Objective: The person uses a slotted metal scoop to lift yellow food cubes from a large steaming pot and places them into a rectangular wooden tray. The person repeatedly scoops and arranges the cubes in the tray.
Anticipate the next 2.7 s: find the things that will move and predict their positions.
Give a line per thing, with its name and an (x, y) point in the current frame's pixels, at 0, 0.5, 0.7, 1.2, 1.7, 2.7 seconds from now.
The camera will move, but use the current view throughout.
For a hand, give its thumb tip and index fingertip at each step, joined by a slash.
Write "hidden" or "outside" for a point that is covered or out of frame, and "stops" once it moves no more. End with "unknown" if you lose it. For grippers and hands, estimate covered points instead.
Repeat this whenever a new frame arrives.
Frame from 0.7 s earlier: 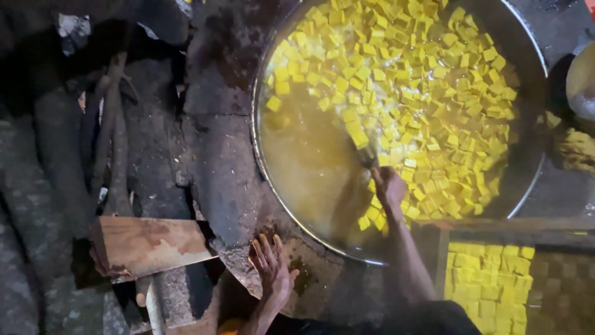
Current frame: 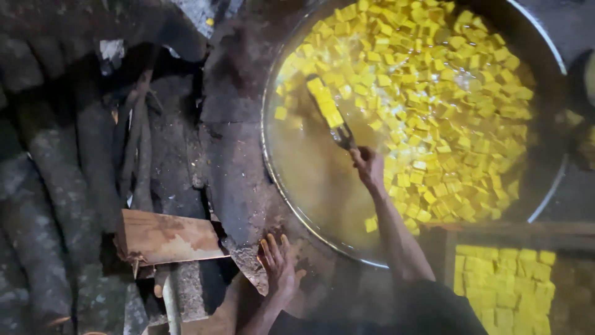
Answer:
slotted metal scoop: (333, 116) (482, 254) outside outside outside (432, 261)
scoopful of yellow food cubes: (325, 102) (468, 219) outside outside outside hidden
left hand: (306, 273)/(283, 237) (299, 268)/(279, 234) (302, 256)/(288, 227) (425, 319)/(432, 299) outside (326, 268)/(316, 252)
right hand: (353, 151)/(356, 152) (492, 326)/(494, 318) outside outside outside (436, 334)/(433, 326)

